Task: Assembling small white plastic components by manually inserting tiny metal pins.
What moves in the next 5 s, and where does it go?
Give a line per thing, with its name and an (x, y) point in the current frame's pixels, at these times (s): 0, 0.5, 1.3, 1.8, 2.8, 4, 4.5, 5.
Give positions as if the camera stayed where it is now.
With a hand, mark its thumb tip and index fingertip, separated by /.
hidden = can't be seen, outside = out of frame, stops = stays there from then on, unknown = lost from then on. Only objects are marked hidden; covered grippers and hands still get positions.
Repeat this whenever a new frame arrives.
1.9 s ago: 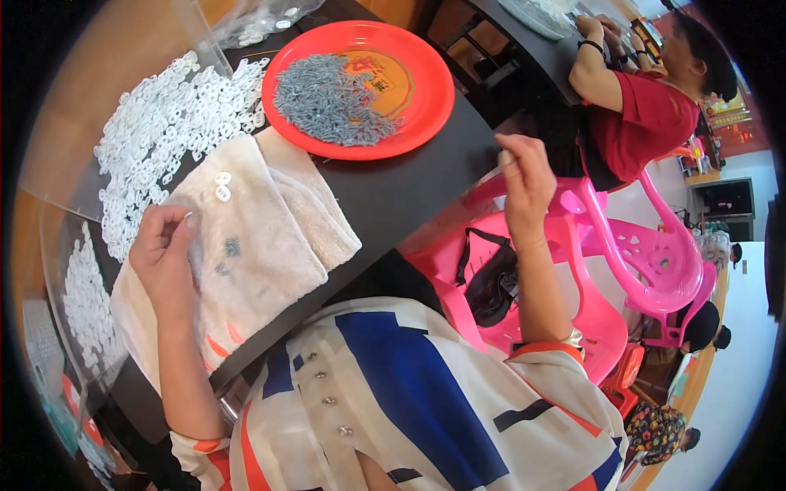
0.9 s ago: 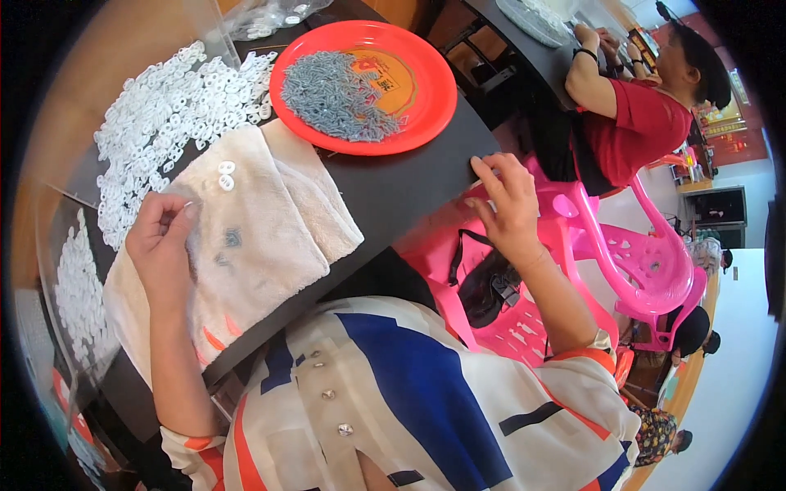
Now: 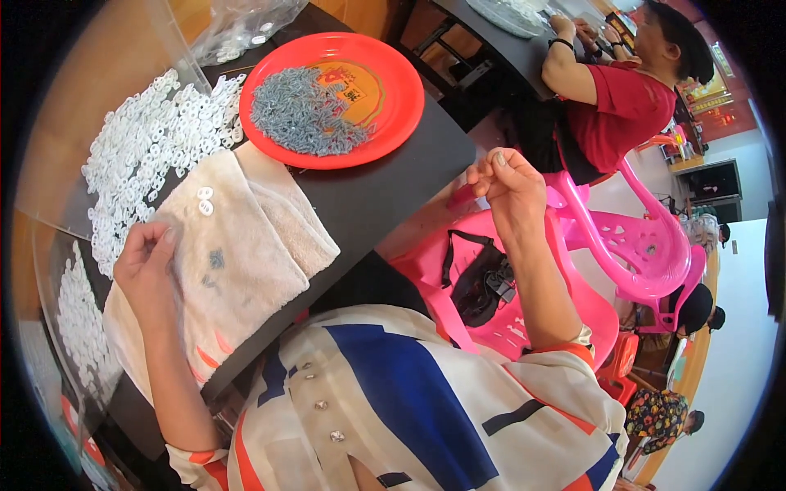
small white plastic component: (205, 207) (205, 207) (205, 207) (205, 207) (205, 207) (155, 200) (142, 206) (146, 208)
left hand: (169, 235)/(166, 236) (167, 224)/(163, 227) (166, 217)/(165, 219) (160, 218)/(162, 216) (151, 220)/(151, 217) (143, 223)/(149, 218) (132, 227)/(136, 224) (136, 228)/(138, 225)
right hand: (499, 153)/(490, 160) (484, 87)/(491, 103) (220, 185)/(224, 182) (193, 199)/(196, 192) (181, 184)/(189, 178) (154, 193)/(164, 204) (139, 200)/(150, 210) (145, 205)/(154, 212)

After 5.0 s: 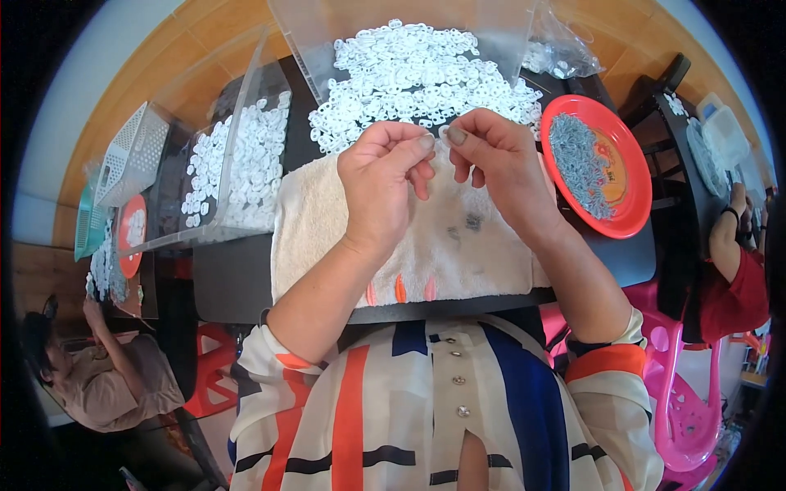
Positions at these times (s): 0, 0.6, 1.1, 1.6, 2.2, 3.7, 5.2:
small white plastic component: (445, 133) (447, 139) (450, 148) (447, 156) (450, 143) (447, 139) (453, 186)
left hand: (426, 139)/(426, 138) (445, 147)/(443, 130) (459, 164)/(457, 131) (457, 169)/(448, 147) (461, 165)/(452, 137) (437, 151)/(437, 151) (427, 141)/(429, 146)
right hand: (452, 131)/(447, 141) (464, 130)/(458, 147) (465, 135)/(464, 156) (461, 145)/(459, 170) (464, 134)/(458, 156) (461, 134)/(452, 143) (463, 140)/(463, 137)

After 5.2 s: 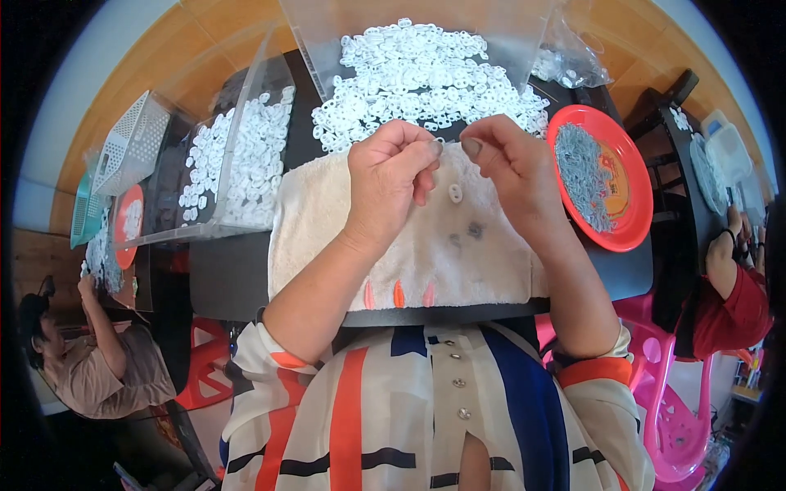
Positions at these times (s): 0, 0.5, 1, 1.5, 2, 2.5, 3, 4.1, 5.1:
small white plastic component: hidden hidden (497, 168) (487, 157) (477, 146) (464, 134) (452, 136) (459, 136) (443, 147)
tiny metal pin: (438, 140) (449, 152) hidden hidden hidden (443, 143) (443, 143) (442, 144) hidden
left hand: (432, 146)/(434, 151) (444, 155)/(446, 155) (405, 125)/(406, 126) (414, 130)/(413, 128) (434, 146)/(433, 145) stops
right hand: (469, 147)/(468, 143) (458, 159)/(457, 161) (497, 117)/(499, 116) (493, 125)/(488, 123) (490, 173)/(485, 168) (473, 130)/(467, 139) (463, 133)/(455, 139) (469, 128)/(456, 141) (455, 141)/(446, 145)

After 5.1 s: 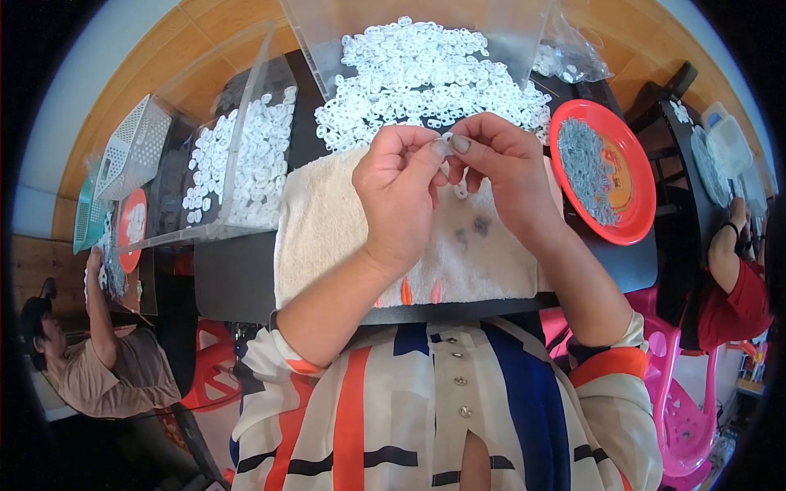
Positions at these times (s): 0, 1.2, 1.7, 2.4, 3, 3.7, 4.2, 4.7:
small white plastic component: (447, 144) (461, 140) (467, 150) (467, 155) (464, 154) (460, 144) (474, 157) (464, 164)
left hand: (436, 142)/(435, 142) (452, 149)/(450, 132) (469, 163)/(466, 133) (477, 176)/(470, 140) (477, 170)/(467, 137) (457, 158)/(453, 160) (486, 183)/(477, 137) (478, 181)/(470, 154)
right hand: (459, 137)/(450, 141) (475, 131)/(467, 145) (483, 135)/(478, 154) (483, 141)/(476, 161) (482, 143)/(472, 158) (481, 140)/(470, 153) (489, 140)/(480, 157) (479, 153)/(471, 167)

